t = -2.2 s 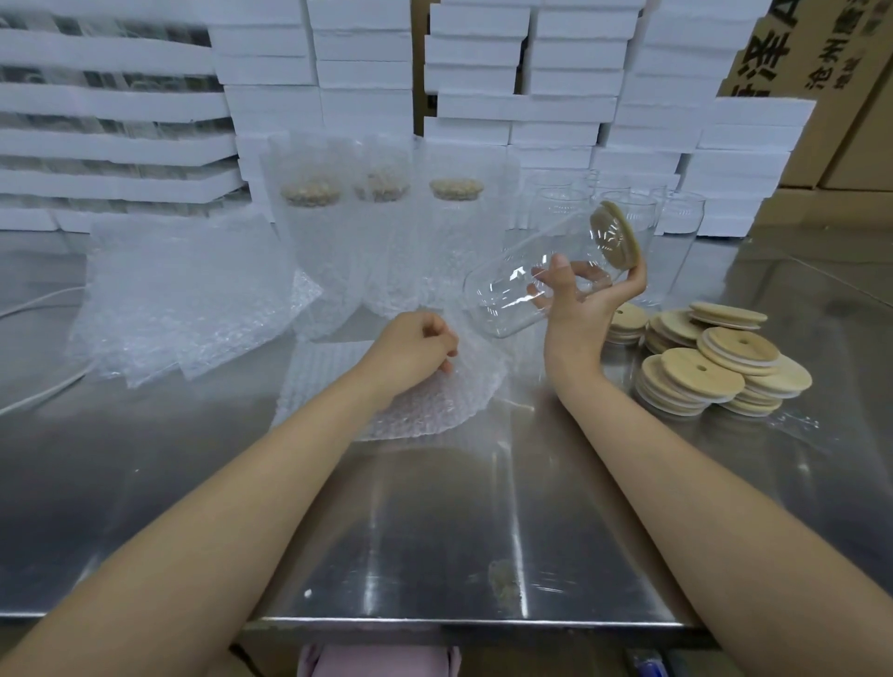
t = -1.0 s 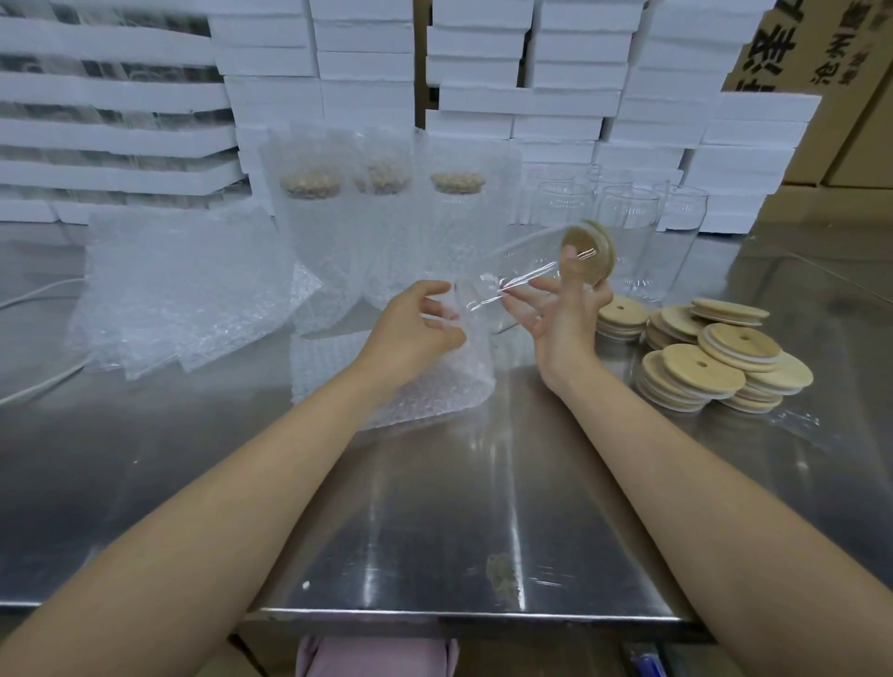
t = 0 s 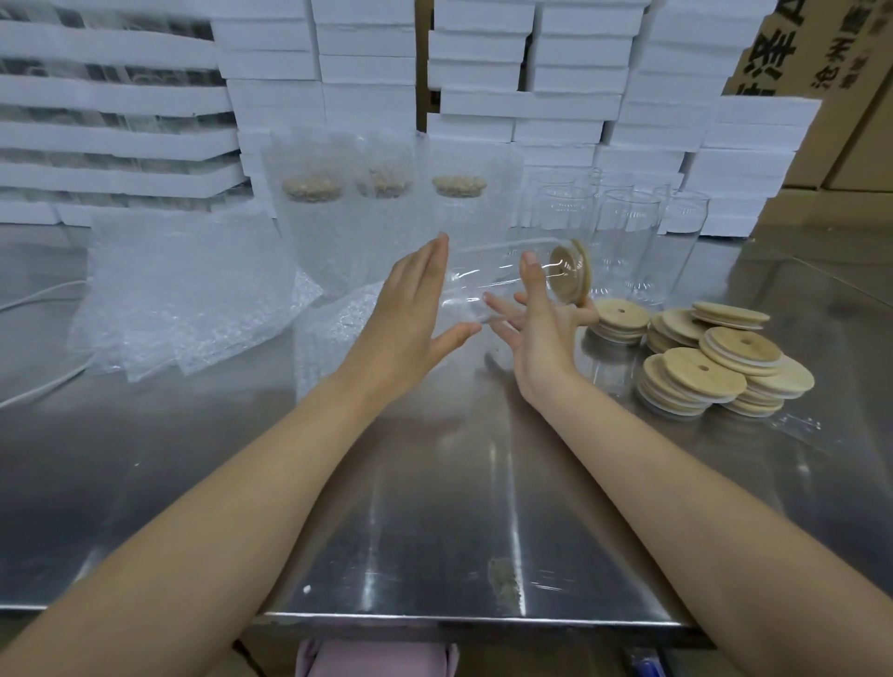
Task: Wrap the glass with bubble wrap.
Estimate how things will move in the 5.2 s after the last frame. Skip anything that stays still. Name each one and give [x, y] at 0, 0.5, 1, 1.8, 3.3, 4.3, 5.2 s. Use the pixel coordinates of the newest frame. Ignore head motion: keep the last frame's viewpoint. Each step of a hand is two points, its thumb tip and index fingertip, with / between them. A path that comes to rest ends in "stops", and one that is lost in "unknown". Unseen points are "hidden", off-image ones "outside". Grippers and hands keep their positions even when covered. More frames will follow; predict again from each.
clear glass with wooden lid: [505, 279] [497, 281] [478, 281] [444, 308] [447, 319] [487, 300] [401, 278]
bubble wrap pouch: [377, 335] [366, 339] [387, 311] [395, 314] [443, 295] [487, 282] [399, 256]
left hand: [477, 319]/[441, 236] [502, 332]/[498, 241] [455, 338]/[437, 233] [446, 342]/[442, 236] [413, 251]/[461, 272] [443, 274]/[441, 277] [329, 248]/[333, 249]
right hand: [518, 253]/[569, 283] [504, 260]/[551, 292] [494, 256]/[527, 275] [467, 273]/[487, 301] [436, 313]/[450, 263] [535, 255]/[520, 255] [450, 242]/[448, 250]

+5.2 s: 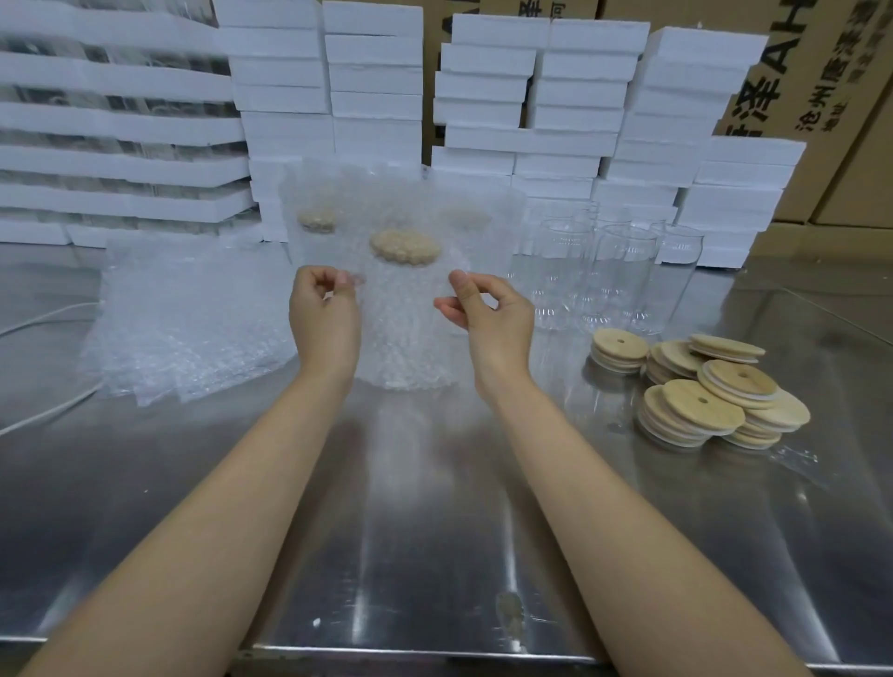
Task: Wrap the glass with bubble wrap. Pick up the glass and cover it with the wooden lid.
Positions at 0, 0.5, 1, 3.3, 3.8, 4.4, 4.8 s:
clear glass with wooden lid: [406, 307] [374, 295] stops
bubble wrap pouch: [405, 286] [374, 278] stops
clear drinking glass: hidden hidden hidden hidden [512, 49] [507, 343] [490, 334]
left hand: [337, 278]/[343, 280] [320, 267]/[325, 257] [373, 308]/[393, 301] [501, 336]/[508, 315] [500, 317]/[511, 314] [479, 280]/[533, 331] [462, 282]/[491, 298]
right hand: [455, 275]/[453, 283] [431, 315]/[427, 315] [382, 354]/[372, 346] [447, 171]/[446, 165] outside [555, 269]/[521, 259] [527, 296]/[471, 298]

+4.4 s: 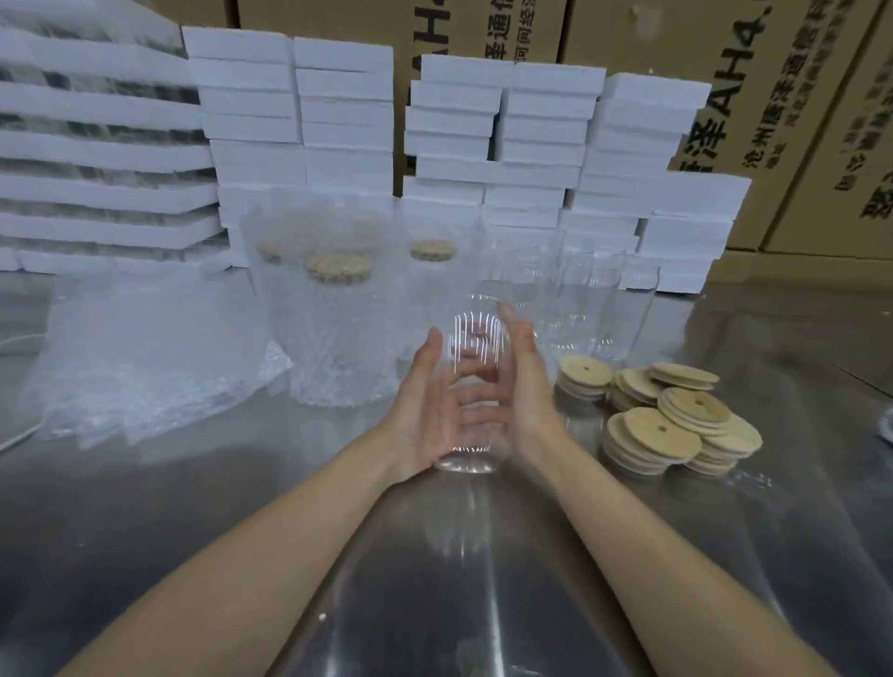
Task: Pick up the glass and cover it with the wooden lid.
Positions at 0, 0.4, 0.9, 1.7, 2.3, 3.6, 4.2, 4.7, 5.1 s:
clear drinking glass: [474, 384] [458, 374] [500, 345] [474, 338] [452, 370] [472, 374] [477, 382] [486, 370] [513, 354]
bubble wrap pouch: hidden hidden hidden hidden hidden hidden [152, 352] [250, 243] [331, 323]
left hand: [444, 324]/[500, 371] [428, 326]/[458, 338] [484, 374]/[460, 343] [413, 337]/[473, 377] [405, 350]/[448, 369] [485, 354]/[466, 325] [270, 365]/[227, 338] [241, 285]/[258, 269] unknown
right hand: [519, 312]/[487, 300] [493, 337]/[439, 338] [518, 328]/[483, 322] [484, 350]/[471, 330] [429, 414]/[473, 329] [505, 337]/[440, 356] [508, 338]/[449, 364] [515, 337]/[461, 370] [545, 330]/[483, 346]

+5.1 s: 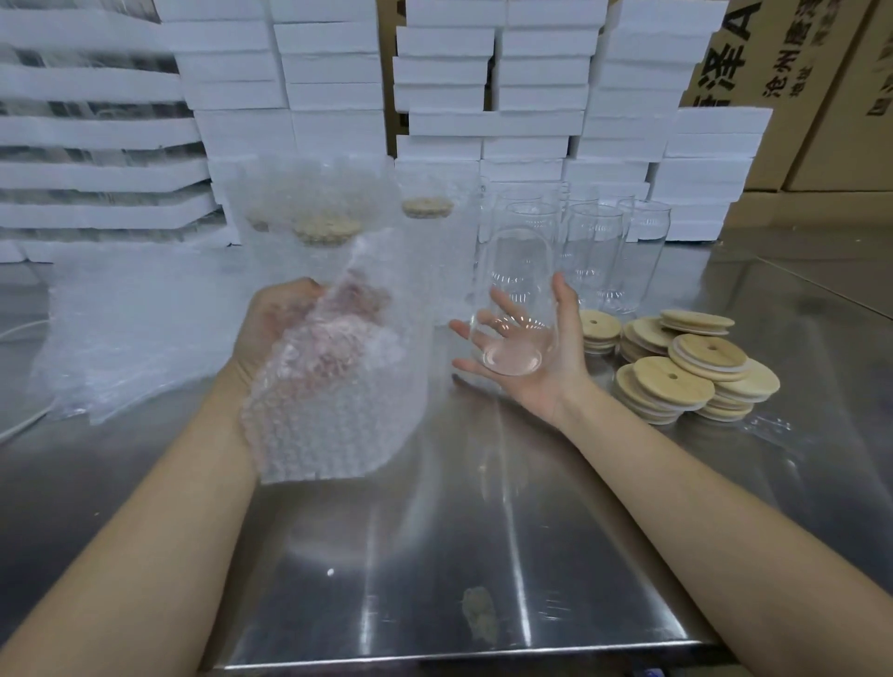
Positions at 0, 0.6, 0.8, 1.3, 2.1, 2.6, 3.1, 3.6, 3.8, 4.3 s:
clear drinking glass: [513, 300] [550, 288] [550, 281] [550, 286] [552, 269] [551, 279] [492, 307] [492, 307] [492, 307] [486, 318]
round wooden lid: [599, 325] [599, 325] [599, 325] [599, 325] [599, 325] [599, 325] [599, 325] [565, 325] [555, 325] [566, 278]
bubble wrap pouch: [318, 275] [434, 375] [422, 381] [376, 392] [406, 394] [397, 400] [332, 426] [303, 444] stops
right hand: [546, 272]/[484, 295] [573, 262]/[548, 277] [570, 258]/[544, 268] [567, 263]/[548, 272] [587, 253]/[541, 266] [531, 262]/[590, 246] [537, 281]/[540, 264] [549, 352]/[551, 337] [533, 332]/[550, 312] [591, 253]/[543, 266]

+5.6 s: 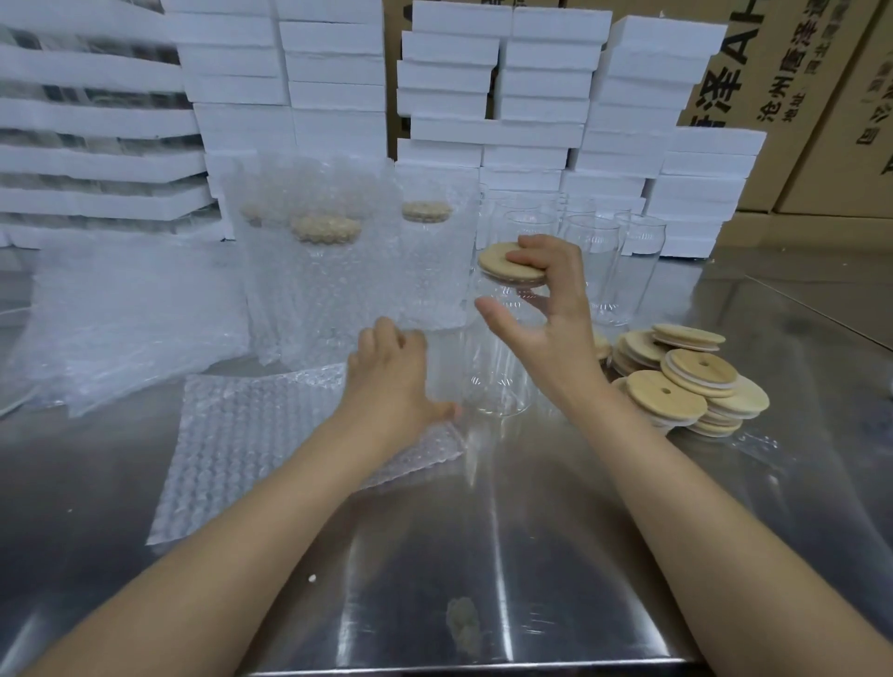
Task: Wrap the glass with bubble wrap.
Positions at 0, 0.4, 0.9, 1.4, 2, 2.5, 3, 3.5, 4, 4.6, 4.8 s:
clear drinking glass: [505, 335] [499, 331] [547, 305] [521, 309] [475, 342] [513, 318] [482, 322] [480, 322] [450, 333] [442, 320] [426, 301]
round wooden lid: [512, 262] [505, 260] [609, 261] [588, 284] [528, 310] [597, 289] [546, 284] [543, 285] [498, 297] [447, 260] [419, 232]
bubble wrap pouch: [293, 440] [296, 436] [361, 432] [382, 399] [387, 426] [440, 371] [413, 362] [426, 369] [421, 378] [450, 315] [439, 298]
left hand: [466, 403]/[422, 341] [418, 381]/[393, 399] [425, 384]/[425, 373] [419, 311]/[431, 322] [489, 376]/[464, 284] [500, 381]/[442, 280] [478, 376]/[426, 280] [509, 363]/[430, 242] [510, 361]/[427, 232] [490, 317]/[374, 209] [452, 272]/[384, 225]
right hand: [480, 297]/[506, 257] [474, 307]/[511, 253] [565, 264]/[613, 263] [545, 267]/[589, 290] [485, 296]/[536, 313] [566, 264]/[578, 264] [497, 282]/[536, 260] [501, 277]/[538, 281] [477, 301]/[489, 300] [489, 277]/[504, 271] [531, 255]/[519, 232]

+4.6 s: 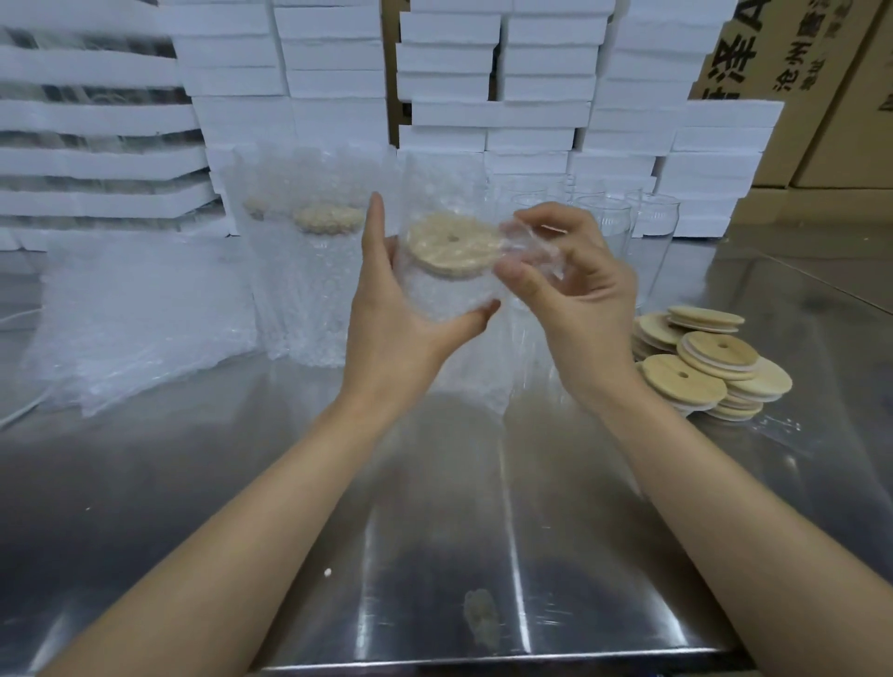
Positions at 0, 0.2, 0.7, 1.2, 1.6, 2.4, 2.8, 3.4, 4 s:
clear drinking glass: [449, 307] [431, 288] [489, 309] [473, 302] [460, 310] [431, 286] [439, 304] [452, 317] [479, 315]
round wooden lid: [452, 243] [423, 214] [501, 239] [473, 227] [445, 241] [410, 203] [431, 235] [457, 245] [493, 243]
bubble wrap pouch: [458, 300] [445, 284] [482, 288] [468, 278] [462, 287] [436, 257] [447, 276] [455, 289] [479, 290]
left hand: [499, 302]/[374, 194] [458, 256]/[386, 210] [427, 266]/[442, 271] [456, 320]/[446, 325] [476, 353]/[433, 322] [478, 295]/[419, 251] [474, 319]/[428, 266] [452, 299]/[431, 266] [456, 310]/[447, 286]
right hand: [497, 260]/[512, 253] [539, 235]/[527, 212] [460, 304]/[507, 263] [488, 298]/[522, 241] [479, 317]/[487, 281] [484, 308]/[470, 343] [507, 323]/[509, 342] [511, 277]/[517, 274] [461, 339]/[502, 285]

